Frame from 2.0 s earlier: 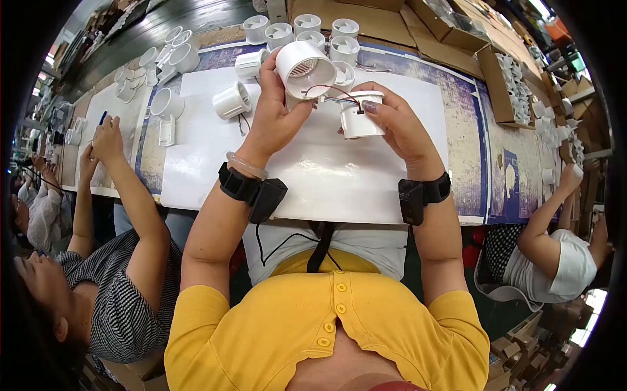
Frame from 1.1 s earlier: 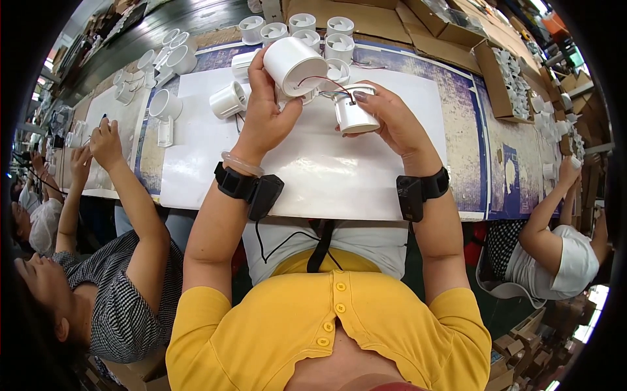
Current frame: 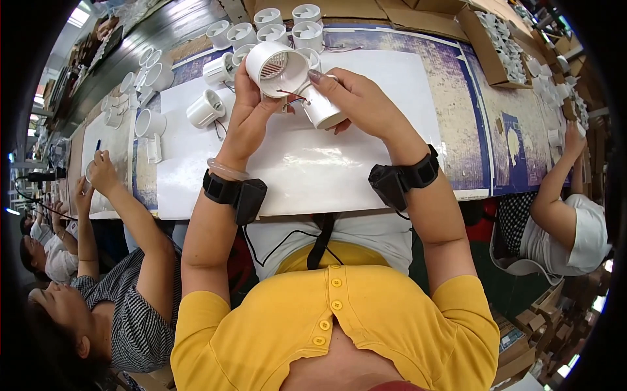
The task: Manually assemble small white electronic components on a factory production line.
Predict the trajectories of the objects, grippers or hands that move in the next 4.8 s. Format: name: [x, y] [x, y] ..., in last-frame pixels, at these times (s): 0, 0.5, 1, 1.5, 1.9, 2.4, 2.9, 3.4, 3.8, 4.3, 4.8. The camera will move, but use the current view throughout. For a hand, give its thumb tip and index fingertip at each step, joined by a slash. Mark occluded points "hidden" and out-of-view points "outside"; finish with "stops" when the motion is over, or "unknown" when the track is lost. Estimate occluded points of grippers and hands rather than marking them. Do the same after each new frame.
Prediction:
white fan housing with grille and handle: [276, 69] [272, 71] [263, 66] [268, 68] [287, 73] [293, 83] [246, 98] [274, 110] [250, 95] [266, 61] [260, 60]
white fan motor insert with wires: [324, 104] [325, 100] [323, 86] [328, 87] [348, 62] [387, 56] [403, 49] [377, 51] [363, 80] [340, 77] [336, 82]
left hand: [277, 94]/[260, 54] [266, 96]/[259, 57] [259, 92]/[253, 60] [263, 94]/[259, 61] [279, 100]/[278, 62] [279, 108]/[281, 65] [216, 123]/[226, 73] [270, 141]/[270, 96] [249, 131]/[241, 84] [272, 100]/[259, 47] [266, 97]/[248, 50]
right hand: [311, 80]/[315, 92] [306, 94]/[332, 83] [297, 112]/[344, 87] [309, 101]/[345, 85] [330, 73]/[354, 53] [395, 49]/[399, 28] [423, 32]/[414, 22] [398, 39]/[375, 27] [374, 59]/[345, 41] [347, 62]/[331, 49] [336, 68]/[325, 59]

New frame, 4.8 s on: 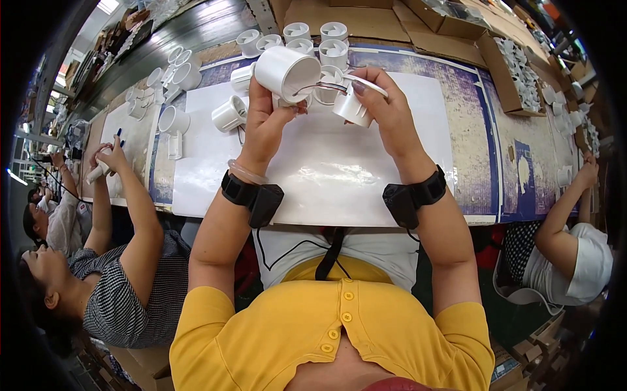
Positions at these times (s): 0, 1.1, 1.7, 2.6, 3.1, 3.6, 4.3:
white fan housing with grille and handle: [287, 73] [325, 92] [322, 91] [330, 101] [330, 99] [327, 99] [316, 84]
white fan motor insert with wires: [358, 102] [357, 130] [346, 130] [347, 137] [345, 143] [342, 143] [364, 104]
left hand: [290, 109]/[277, 62] [320, 114]/[322, 93] [315, 120]/[316, 89] [317, 124]/[326, 96] [317, 118]/[323, 92] [315, 119]/[325, 93] [306, 108]/[306, 75]
right hand: [359, 88]/[349, 78] [346, 120]/[353, 101] [341, 117]/[340, 108] [344, 122]/[338, 115] [340, 126]/[334, 117] [335, 127]/[330, 120] [340, 123]/[353, 84]

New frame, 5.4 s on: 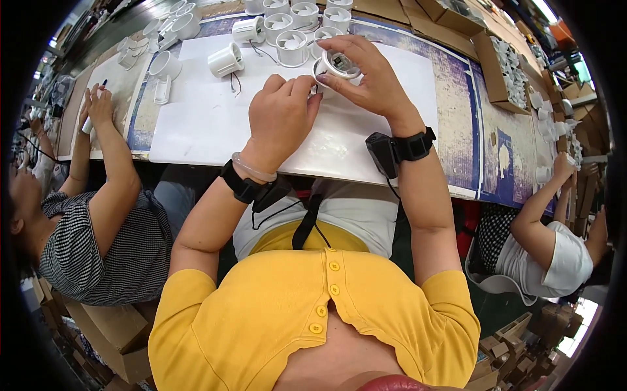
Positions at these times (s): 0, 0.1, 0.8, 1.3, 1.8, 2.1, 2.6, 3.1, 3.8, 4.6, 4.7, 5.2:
white fan housing with grille and handle: [330, 82] [329, 81] [328, 88] [326, 89] [327, 87] [336, 78] [336, 76] [334, 77] [322, 64] [320, 68] [323, 69] [339, 77]
white fan motor insert with wires: [339, 65] [338, 64] [334, 61] [327, 66] [332, 73] [346, 61] hidden hidden [326, 43] [323, 47] [328, 48] [332, 51]
left hand: [317, 97]/[314, 87] [317, 96]/[312, 88] [306, 96]/[307, 92] [306, 110]/[308, 106] [312, 101]/[313, 93] [315, 37]/[338, 42] [326, 40]/[348, 56] [328, 45]/[341, 46] [308, 35]/[322, 31] [318, 41]/[318, 37] [316, 38]/[323, 34] [356, 111]/[345, 52]
right hand: [327, 76]/[323, 45] [326, 77]/[322, 45] [328, 74]/[318, 49] [327, 79]/[310, 58] [334, 94]/[319, 63] [348, 79]/[330, 48] [340, 50]/[319, 43] [338, 48]/[319, 40] [343, 73]/[330, 61] [336, 76]/[326, 65] [344, 67]/[335, 56] [356, 58]/[352, 50]

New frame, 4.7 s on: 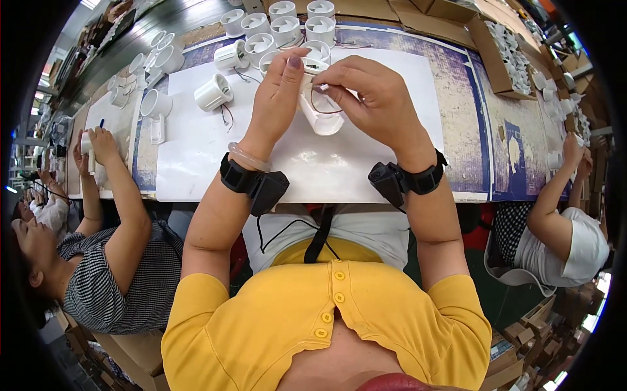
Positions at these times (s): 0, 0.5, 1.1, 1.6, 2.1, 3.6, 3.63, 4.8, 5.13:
white fan housing with grille and handle: [312, 90] [329, 99] [320, 94] [319, 93] [321, 99] [315, 98] [316, 100] [333, 93] [332, 96]
white fan motor insert with wires: [312, 66] [318, 68] [325, 71] [322, 70] [322, 79] hidden hidden hidden hidden
left hand: [297, 59]/[306, 50] [351, 134]/[332, 68] [334, 113]/[325, 64] [338, 115]/[321, 60] [339, 124]/[329, 68] [334, 111]/[327, 74] [335, 113]/[329, 75] [352, 113]/[320, 51] [348, 113]/[301, 52]
right hand: [332, 87]/[319, 78] [343, 76]/[337, 68] [336, 90]/[341, 88] [343, 89]/[344, 85] [346, 78]/[346, 72] [340, 103]/[336, 98] [343, 99]/[339, 94] [337, 58]/[315, 56] [334, 69]/[316, 74]

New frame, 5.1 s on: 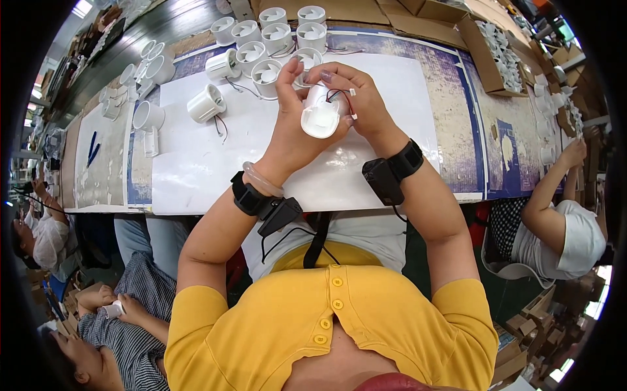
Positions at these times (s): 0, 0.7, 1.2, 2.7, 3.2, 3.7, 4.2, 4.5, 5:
white fan housing with grille and handle: [325, 105] [323, 104] [319, 101] [331, 114] [327, 112] [331, 116] [310, 103] [305, 94] [303, 98]
white fan motor insert with wires: hidden hidden hidden [336, 95] [329, 93] [324, 89] [318, 85] [315, 82] [310, 77]
left hand: [342, 121]/[293, 60] [348, 122]/[300, 61] [336, 113]/[309, 73] [342, 128]/[334, 88] [343, 128]/[324, 85] [343, 123]/[330, 88] [329, 114]/[301, 81] [322, 102]/[293, 72] [314, 102]/[290, 73]
right hand: [327, 78]/[309, 83] [327, 81]/[310, 80] [323, 82]/[311, 75] [344, 57]/[329, 50] [345, 52]/[331, 46] [335, 58]/[329, 55] [336, 62]/[317, 61] [319, 82]/[303, 68] [324, 83]/[309, 72]

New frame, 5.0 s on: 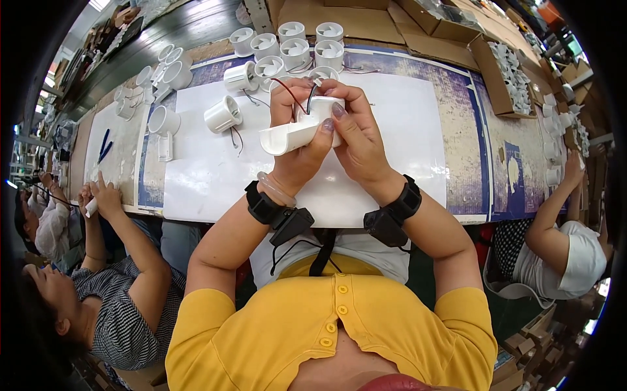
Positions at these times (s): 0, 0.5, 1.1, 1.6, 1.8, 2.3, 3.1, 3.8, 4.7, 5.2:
white fan housing with grille and handle: [319, 119] [328, 117] [341, 119] [355, 111] [331, 101] [344, 116] [323, 117] [335, 119] [307, 102] [312, 101]
white fan motor insert with wires: [327, 99] [334, 98] [337, 97] [349, 88] [322, 81] [322, 86] [322, 95] [335, 96] [297, 79] [305, 77]
left hand: [330, 123]/[308, 93] [344, 126]/[322, 94] [327, 112]/[331, 87] [362, 130]/[340, 89] [349, 127]/[322, 81] [354, 134]/[332, 93] [308, 113]/[312, 88] [324, 116]/[320, 87] [273, 88]/[294, 67] [287, 88]/[299, 68]
right hand: [341, 107]/[326, 94] [357, 94]/[337, 96] [384, 84]/[356, 85] [389, 78]/[368, 80] [400, 74]/[375, 69] [381, 89]/[347, 88] [337, 109]/[329, 87] [362, 103]/[342, 92] [359, 105]/[353, 60] [337, 122]/[342, 54]

